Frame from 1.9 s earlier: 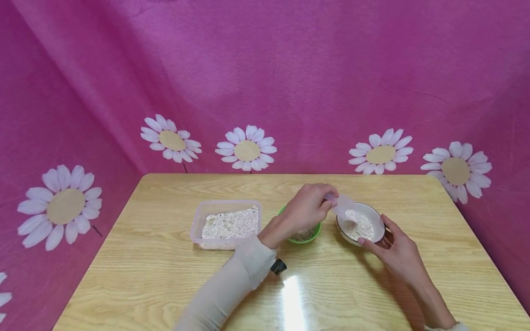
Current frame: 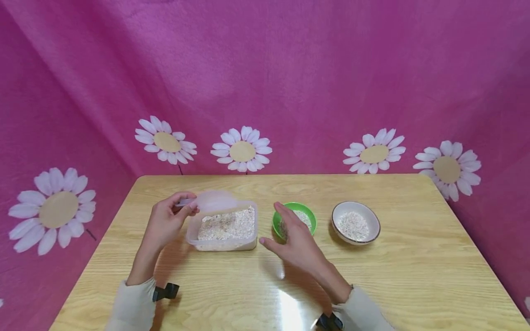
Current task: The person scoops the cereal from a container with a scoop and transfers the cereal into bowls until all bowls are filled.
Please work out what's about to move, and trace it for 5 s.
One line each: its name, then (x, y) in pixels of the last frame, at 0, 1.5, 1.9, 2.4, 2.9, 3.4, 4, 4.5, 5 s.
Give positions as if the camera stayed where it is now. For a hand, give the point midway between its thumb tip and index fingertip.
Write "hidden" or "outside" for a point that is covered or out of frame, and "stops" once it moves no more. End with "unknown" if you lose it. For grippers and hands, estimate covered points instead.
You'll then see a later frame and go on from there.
translucent plastic scoop: (210, 200) (226, 222) (218, 217) (210, 210) (209, 208) (233, 203) (284, 201) (316, 203) (337, 209)
left hand: (203, 200) (223, 218) (214, 213) (204, 208) (203, 205) (225, 200) (273, 196) (306, 198) (330, 202)

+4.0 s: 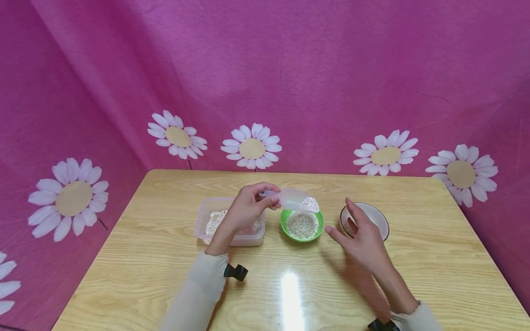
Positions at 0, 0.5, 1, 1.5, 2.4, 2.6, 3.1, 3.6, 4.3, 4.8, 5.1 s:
translucent plastic scoop: (292, 200) (325, 203) (346, 210) (349, 207) (302, 197) (285, 196) (254, 195) (226, 198) (216, 206) (216, 212) (230, 219)
left hand: (282, 194) (315, 198) (339, 203) (344, 198) (291, 193) (274, 193) (244, 192) (220, 196) (211, 203) (213, 208) (226, 215)
right hand: (337, 210) (365, 213) (374, 223) (372, 225) (366, 214) (350, 211) (314, 210) (281, 217) (260, 219) stops

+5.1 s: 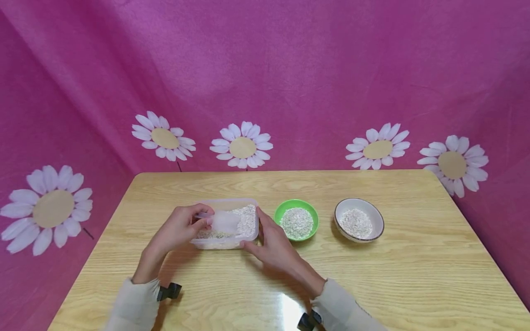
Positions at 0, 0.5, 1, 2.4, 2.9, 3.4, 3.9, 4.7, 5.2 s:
translucent plastic scoop: (222, 222) (229, 222) (215, 209) (267, 198) (301, 197) (328, 200) (340, 207) (344, 202) (308, 194)
left hand: (218, 218) (225, 218) (208, 208) (258, 196) (291, 194) (318, 195) (333, 199) (335, 193) (298, 191)
right hand: (253, 219) (254, 219) (255, 216) (309, 209) (338, 209) (362, 211) (366, 220) (366, 220) (363, 211)

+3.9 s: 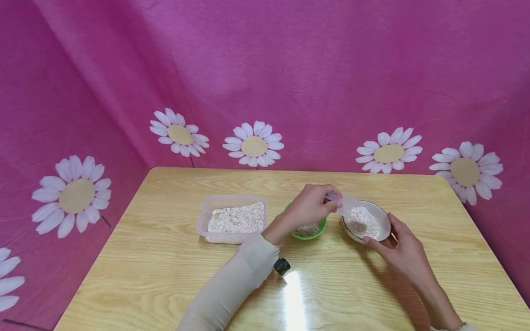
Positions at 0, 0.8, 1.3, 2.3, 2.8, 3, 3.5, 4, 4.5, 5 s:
translucent plastic scoop: (349, 208) (352, 203) (317, 194) (234, 194) (216, 202) (210, 206) (213, 217) (235, 223) (232, 219) (217, 206)
left hand: (342, 200) (343, 194) (307, 191) (228, 193) (210, 200) (206, 204) (212, 212) (233, 219) (230, 216) (212, 204)
right hand: (374, 223) (374, 223) (371, 213) (287, 215) (270, 218) (267, 219) (263, 218) (263, 215) (263, 215) (267, 212)

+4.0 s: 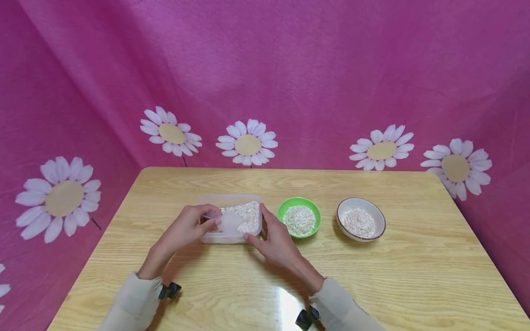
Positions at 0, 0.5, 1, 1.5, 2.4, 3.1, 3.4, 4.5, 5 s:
translucent plastic scoop: (229, 222) (226, 218) (211, 206) (210, 203) (261, 190) (322, 198) (333, 200) (345, 199) (302, 192)
left hand: (227, 218) (224, 215) (206, 204) (203, 201) (253, 187) (313, 194) (324, 196) (338, 192) (293, 189)
right hand: (258, 214) (258, 215) (261, 211) (271, 207) (337, 203) (372, 210) (373, 215) (368, 220) (366, 209)

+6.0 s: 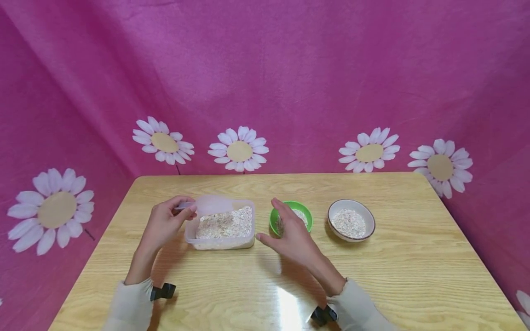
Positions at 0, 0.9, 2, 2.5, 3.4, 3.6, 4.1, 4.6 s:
translucent plastic scoop: (209, 204) (212, 220) (222, 219) (210, 216) (236, 207) (249, 205) (280, 204) (306, 202)
left hand: (203, 203) (210, 216) (218, 216) (203, 215) (227, 204) (242, 203) (272, 201) (298, 198)
right hand: (269, 214) (250, 219) (251, 218) (254, 214) (282, 213) (295, 213) (317, 210) (342, 209)

